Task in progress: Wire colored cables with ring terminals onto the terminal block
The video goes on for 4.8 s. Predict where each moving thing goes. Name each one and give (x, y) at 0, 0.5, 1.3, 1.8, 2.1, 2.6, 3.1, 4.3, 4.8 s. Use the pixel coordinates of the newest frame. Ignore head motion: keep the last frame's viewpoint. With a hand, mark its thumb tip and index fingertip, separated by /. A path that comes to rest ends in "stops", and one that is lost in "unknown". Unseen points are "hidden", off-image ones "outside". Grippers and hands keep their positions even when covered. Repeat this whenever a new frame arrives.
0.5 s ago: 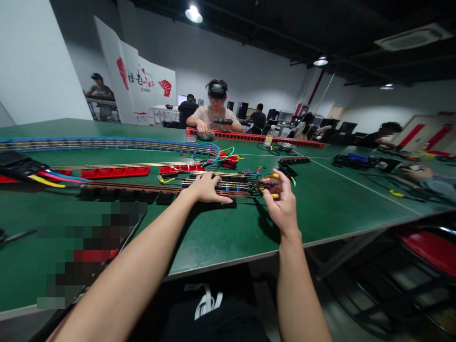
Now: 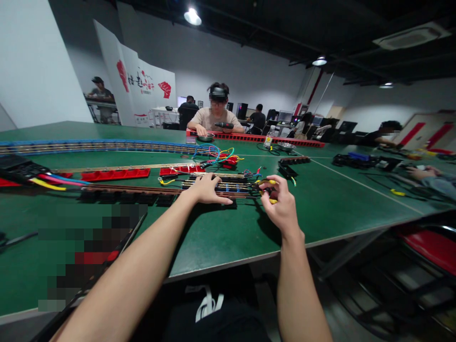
yellow-handled pliers: (266, 189) (264, 193) (251, 198) (251, 196) (255, 198) (265, 188) (269, 187) (266, 190) (256, 200)
right hand: (265, 194)/(267, 179) (263, 195)/(259, 184) (256, 207)/(239, 202) (254, 206)/(240, 198) (253, 204)/(243, 191) (262, 187)/(263, 177) (275, 182)/(275, 177) (263, 194)/(263, 186) (256, 205)/(244, 195)

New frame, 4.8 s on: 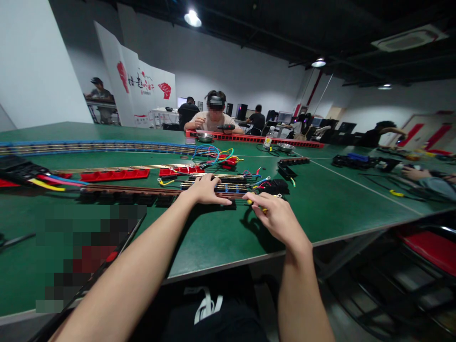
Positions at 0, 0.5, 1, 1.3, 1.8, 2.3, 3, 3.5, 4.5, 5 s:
yellow-handled pliers: (255, 200) (246, 199) (246, 201) (248, 200) (250, 201) (256, 194) (258, 192) (278, 188) (272, 194) (268, 201)
black connector housing with colored cables: (274, 187) (277, 177) (276, 177) (274, 180) (271, 187) (271, 192) stops
right hand: (256, 206)/(243, 196) (250, 211)/(233, 207) (254, 213)/(235, 210) (253, 211)/(236, 207) (250, 209)/(238, 200) (253, 201)/(248, 191) (253, 204)/(258, 182) (279, 197)/(283, 176) (274, 205)/(274, 181) (272, 211)/(262, 190)

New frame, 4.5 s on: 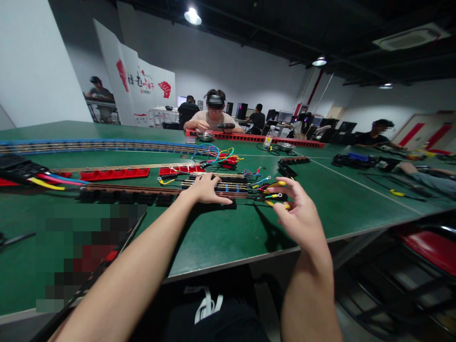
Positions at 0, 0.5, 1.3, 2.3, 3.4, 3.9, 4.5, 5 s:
yellow-handled pliers: (273, 194) (269, 200) (257, 211) (268, 189) (275, 151) (266, 160) (264, 165) (263, 164)
right hand: (275, 204)/(275, 180) (273, 210)/(262, 189) (267, 227)/(241, 213) (265, 192)/(271, 177) (277, 156)/(282, 137) (268, 162)/(269, 150) (259, 163)/(261, 156) (262, 166)/(259, 159)

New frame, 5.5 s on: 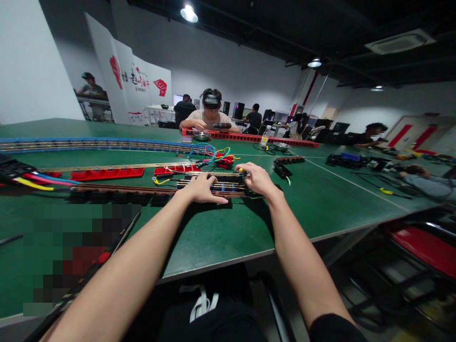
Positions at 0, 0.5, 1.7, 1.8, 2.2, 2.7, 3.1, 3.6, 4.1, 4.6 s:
yellow-handled pliers: (242, 173) (233, 180) (251, 166) (253, 166) (263, 167) (265, 163) (266, 160) (260, 161) (256, 165) (241, 174)
right hand: (248, 178)/(234, 170) (236, 184)/(226, 181) (248, 171)/(248, 161) (251, 170)/(251, 160) (264, 165)/(266, 160) (266, 163)/(265, 159) (266, 161)/(267, 153) (259, 165)/(256, 156) (260, 172)/(251, 162) (250, 177)/(235, 174)

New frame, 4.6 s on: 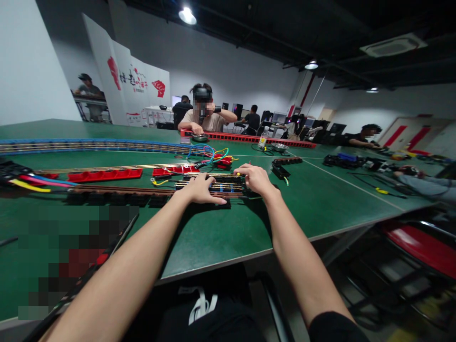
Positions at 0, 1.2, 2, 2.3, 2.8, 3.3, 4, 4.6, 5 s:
yellow-handled pliers: (239, 175) (248, 165) (264, 168) (266, 168) (259, 163) (256, 161) (264, 173) (258, 189) (259, 189)
right hand: (248, 177)/(233, 175) (245, 166)/(243, 161) (267, 163)/(267, 161) (271, 163)/(270, 162) (258, 164)/(259, 158) (253, 165)/(255, 154) (265, 177)/(270, 160) (257, 192)/(257, 178) (259, 193)/(261, 177)

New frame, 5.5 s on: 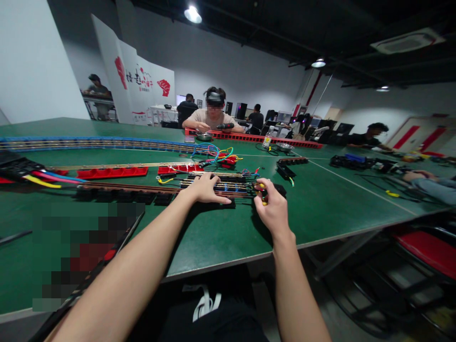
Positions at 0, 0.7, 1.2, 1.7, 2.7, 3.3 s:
yellow-handled pliers: (261, 193) (248, 196) (248, 197) (250, 199) (263, 188) (266, 189)
right hand: (260, 196)/(257, 181) (252, 204)/(238, 195) (256, 206)/(238, 200) (250, 206)/(239, 194) (262, 188)/(262, 178) (268, 184)/(267, 176)

